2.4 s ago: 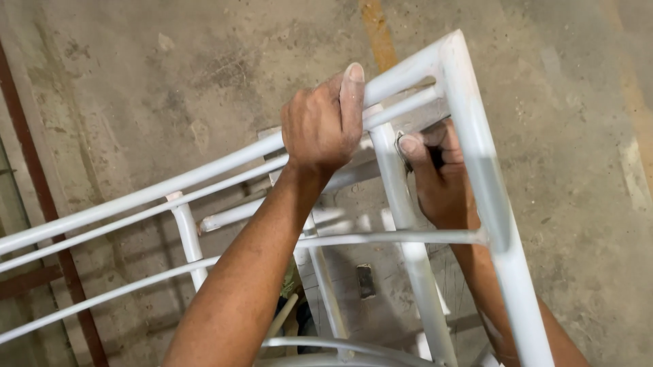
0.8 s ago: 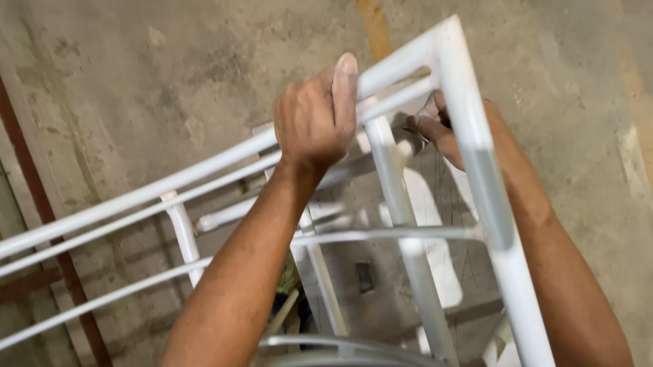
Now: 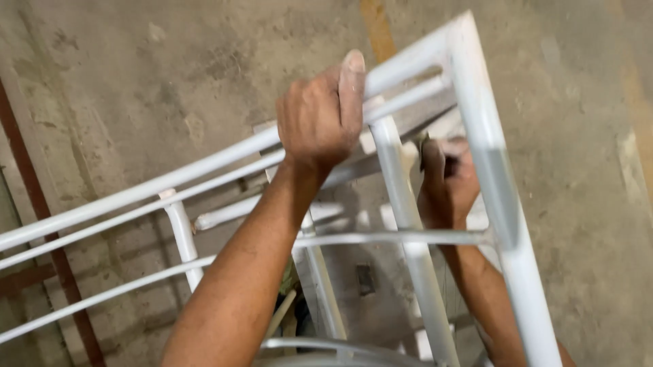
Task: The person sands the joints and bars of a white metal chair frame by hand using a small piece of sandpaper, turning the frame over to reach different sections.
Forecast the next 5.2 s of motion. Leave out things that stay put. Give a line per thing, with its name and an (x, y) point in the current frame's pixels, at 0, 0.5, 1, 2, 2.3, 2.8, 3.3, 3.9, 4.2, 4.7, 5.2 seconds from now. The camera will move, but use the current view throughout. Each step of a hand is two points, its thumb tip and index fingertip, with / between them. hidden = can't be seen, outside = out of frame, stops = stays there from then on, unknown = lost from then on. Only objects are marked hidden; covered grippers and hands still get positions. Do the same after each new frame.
small piece of sandpaper: (422, 146) (419, 147) (403, 145) (477, 255) (477, 245) (471, 245) (432, 196) (417, 160) (418, 165) (427, 158) (423, 165)
left hand: (355, 55)/(356, 105) (352, 56)/(353, 106) (356, 55)/(350, 95) (416, 185)/(424, 162) (394, 217)/(400, 229) (367, 227)/(410, 233) (353, 75)/(348, 100) (356, 82)/(346, 110) stops
right hand: (423, 147)/(431, 149) (425, 146)/(426, 157) (472, 152)/(474, 152) (465, 260)/(459, 242) (472, 254)/(470, 235) (470, 251)/(463, 239) (438, 200)/(440, 185) (421, 159)/(429, 154) (418, 165)/(429, 156) (427, 158)/(433, 158) (434, 159)/(440, 157)

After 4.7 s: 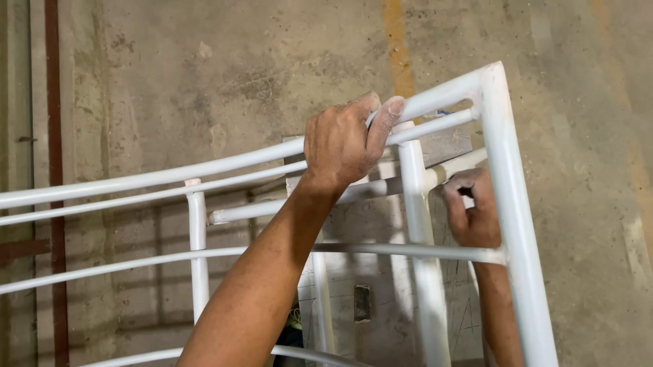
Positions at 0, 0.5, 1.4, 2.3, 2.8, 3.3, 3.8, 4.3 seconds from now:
small piece of sandpaper: (445, 186) (440, 190) (437, 189) (437, 186) (435, 179) (434, 179) (429, 184) (432, 172)

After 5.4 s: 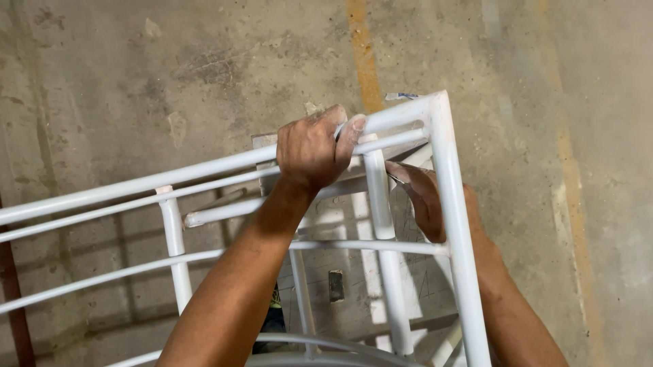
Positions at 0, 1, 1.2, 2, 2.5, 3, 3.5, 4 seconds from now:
small piece of sandpaper: (394, 175) (394, 163) (394, 173) (396, 175) (394, 168) (392, 167) (392, 167) (480, 287)
left hand: (362, 118)/(342, 136) (365, 121)/(342, 142) (365, 119)/(338, 142) (366, 117)/(344, 138) (362, 117)/(342, 138) (364, 121)/(341, 137) (362, 115)/(340, 126) (362, 130)/(349, 120)
right hand: (408, 184)/(397, 165) (417, 172)/(392, 155) (405, 174)/(385, 158) (397, 184)/(390, 175) (395, 174)/(384, 159) (403, 176)/(393, 154) (391, 222)/(388, 200) (483, 292)/(467, 279)

